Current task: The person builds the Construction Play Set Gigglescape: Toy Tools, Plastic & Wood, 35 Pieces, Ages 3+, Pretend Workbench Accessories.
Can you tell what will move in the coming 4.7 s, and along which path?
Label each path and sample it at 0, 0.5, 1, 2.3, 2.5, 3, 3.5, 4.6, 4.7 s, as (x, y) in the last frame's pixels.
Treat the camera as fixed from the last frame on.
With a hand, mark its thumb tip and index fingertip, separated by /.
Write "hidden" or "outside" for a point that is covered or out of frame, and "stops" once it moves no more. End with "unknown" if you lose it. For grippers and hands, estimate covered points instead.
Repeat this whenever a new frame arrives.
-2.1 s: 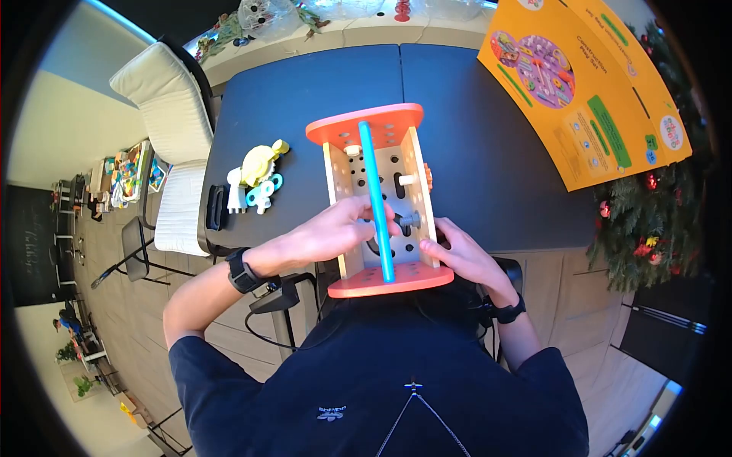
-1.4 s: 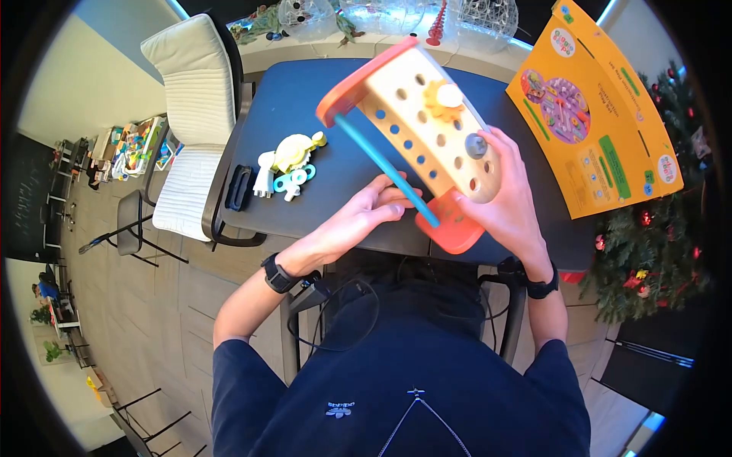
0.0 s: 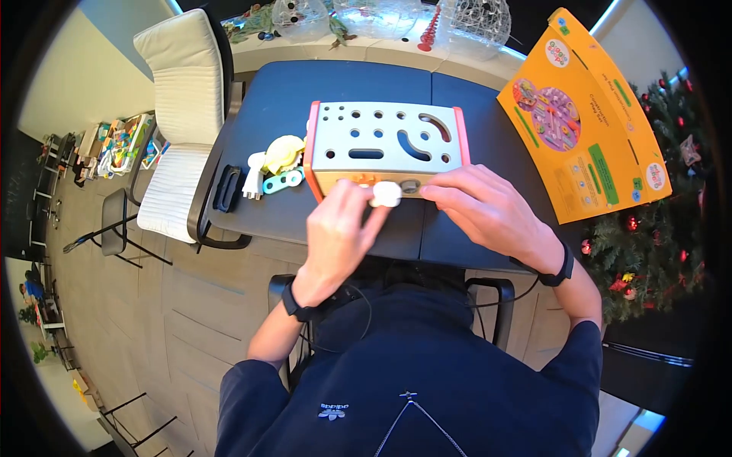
white toy bolt: (387, 194) (455, 157) (450, 153) (450, 153) (450, 151) (450, 157) (445, 150) (448, 157) (448, 158)
left hand: (383, 204)/(371, 196) (451, 169)/(443, 155) (441, 168)/(431, 153) (443, 170)/(432, 143) (442, 171)/(431, 145) (450, 168)/(432, 149) (445, 165)/(444, 132) stops
right hand: (444, 208)/(433, 193) (473, 158)/(461, 146) (470, 153)/(455, 145) (470, 154)/(457, 146) (458, 155)/(455, 140) (451, 147)/(457, 137) (451, 161)/(463, 148) (451, 158)/(469, 149) (452, 153)/(468, 143)

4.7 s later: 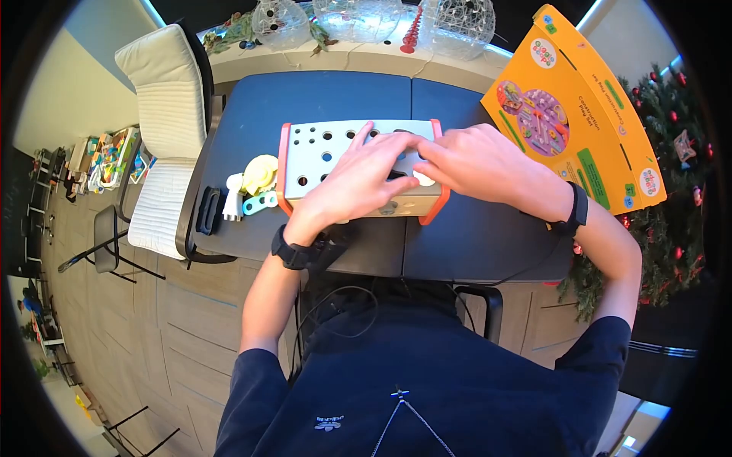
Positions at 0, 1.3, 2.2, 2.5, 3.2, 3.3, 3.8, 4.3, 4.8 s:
wooden toy toolbox with red ends: (361, 168) (361, 168) (359, 168) (359, 166) (342, 172) (350, 181) (394, 210) stops
white toy bolt: (424, 177) hidden hidden (420, 171) hidden hidden hidden (430, 258) (425, 256)
white toy nut: (270, 199) (270, 199) (270, 199) (270, 199) (270, 199) (270, 199) (270, 199) (270, 198) (317, 208)
left hand: (417, 187)/(416, 146) (389, 179)/(419, 135) (384, 169)/(413, 138) (363, 241)/(382, 237) (346, 257)/(350, 235) (350, 258)/(345, 227) (373, 270)/(369, 222) (281, 209)/(262, 202) (315, 214)/(314, 202)
right hand: (428, 173)/(445, 161) (418, 177)/(430, 170) (423, 190)/(418, 164) (415, 207)/(378, 181) (396, 216)/(392, 152) (401, 224)/(413, 158) (445, 243)/(460, 196) (448, 248)/(441, 221) (455, 241)/(434, 221)

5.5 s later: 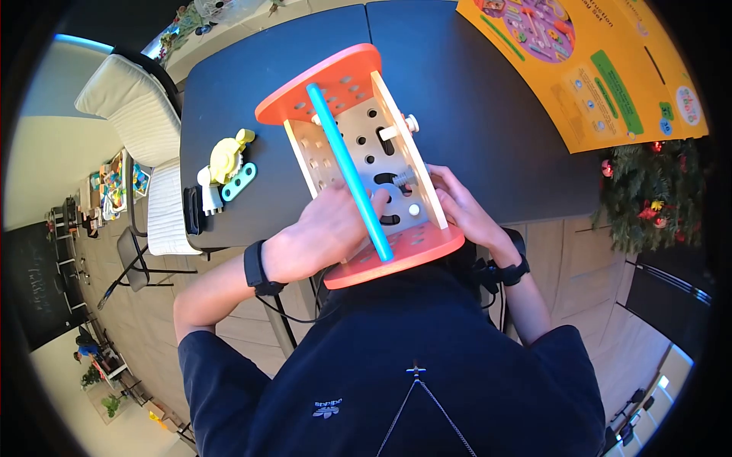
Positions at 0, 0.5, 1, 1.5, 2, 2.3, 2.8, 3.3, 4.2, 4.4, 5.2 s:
left hand: (371, 223)/(371, 207) (370, 203)/(364, 190) (414, 219)/(387, 210) (417, 219)/(392, 204) (396, 215)/(398, 201) (417, 218)/(398, 202) (420, 219)/(390, 207) (421, 218)/(392, 205) (416, 220)/(397, 203) (415, 219)/(397, 199) (415, 218)/(387, 209)

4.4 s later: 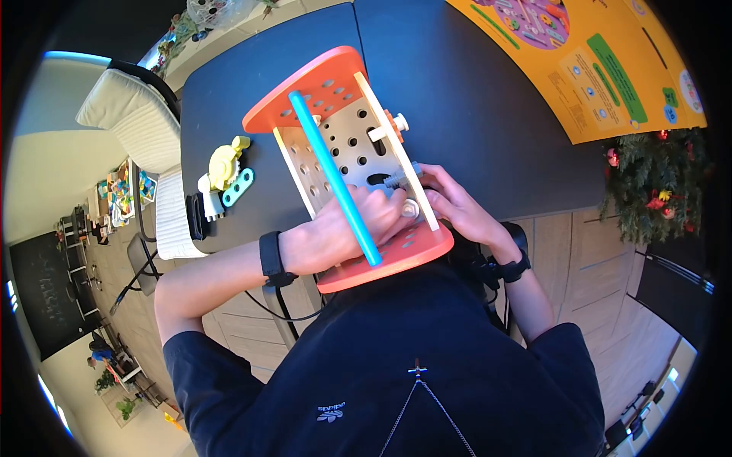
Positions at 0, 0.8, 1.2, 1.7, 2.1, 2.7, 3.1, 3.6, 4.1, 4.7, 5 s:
left hand: (408, 220)/(390, 200) (407, 218)/(380, 210) (411, 218)/(385, 208) (387, 214)/(397, 198) (409, 224)/(385, 217) (393, 212)/(395, 199) (400, 214)/(388, 203) (417, 216)/(392, 214) (392, 209)/(404, 194) (413, 216)/(393, 208) (410, 216)/(390, 214)
right hand: (425, 192)/(412, 167) (425, 191)/(411, 168) (425, 192)/(412, 167) (426, 191)/(413, 167) (425, 192)/(412, 167) (426, 191)/(412, 166) (426, 191)/(413, 167) (426, 191)/(412, 168) (446, 213)/(413, 165) (427, 215)/(411, 159) (428, 211)/(411, 159)

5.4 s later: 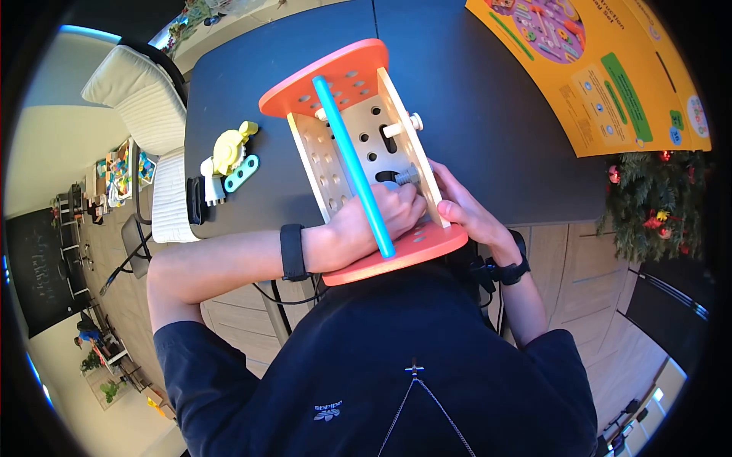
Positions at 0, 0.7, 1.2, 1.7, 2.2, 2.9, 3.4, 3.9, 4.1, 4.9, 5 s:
wooden toy toolbox with red ends: (364, 163) (363, 162) (363, 163) (361, 164) (374, 135) (343, 124) (326, 130) (317, 134) stops
white toy bolt: hidden hidden hidden hidden hidden (426, 126) (409, 132) stops
white toy nut: (420, 206) (420, 206) (420, 207) (420, 207) (437, 182) hidden hidden hidden hidden hidden hidden
teal three-hole strip: (241, 173) (241, 173) (241, 173) (241, 173) (241, 173) (241, 176) (218, 152) (257, 165) (254, 165) (243, 169) (240, 172)
yellow toy circular saw with white mount: (228, 152) (228, 152) (228, 152) (228, 152) (228, 152) (228, 152) (228, 152) (228, 152) (226, 150) (201, 79) (214, 82)
left hand: (399, 208)/(395, 204) (421, 217)/(395, 211) (416, 214)/(399, 209) (413, 214)/(394, 210) (327, 210)/(327, 201) (243, 190)/(235, 181) (223, 175)/(196, 150) (220, 173)/(188, 144) (220, 179)/(194, 156) (197, 100)/(181, 72) (197, 102)/(180, 70)
right hand: (440, 204)/(418, 158) (440, 203)/(417, 158) (440, 203)/(417, 158) (423, 203)/(420, 157) (439, 170)/(438, 119) (409, 179)/(365, 170) (374, 197)/(347, 162) (314, 203)/(281, 173) (313, 202)/(280, 174) (315, 199)/(272, 176) (316, 198)/(270, 175)

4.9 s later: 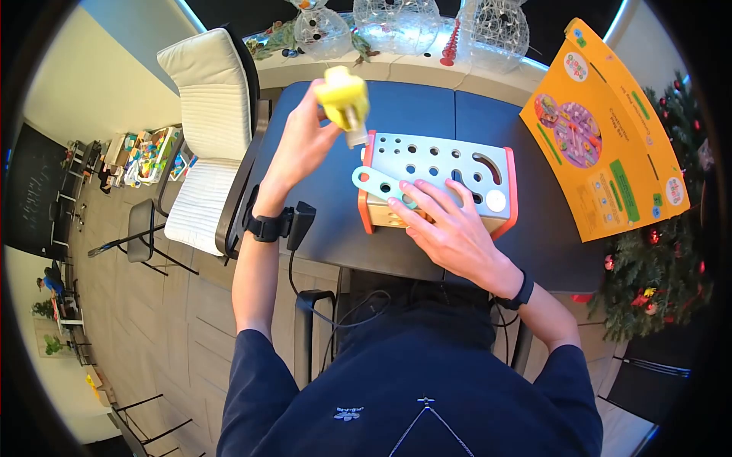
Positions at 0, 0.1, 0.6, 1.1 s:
yellow toy circular saw with white mount: (344, 102) (359, 110) (384, 134) (379, 144)
left hand: (346, 117)/(341, 87) (351, 118)/(349, 85) (388, 144)/(392, 100) (391, 147)/(388, 106)
right hand: (412, 233)/(395, 202) (414, 232)/(396, 200) (433, 211)/(426, 171) (434, 214)/(414, 165)

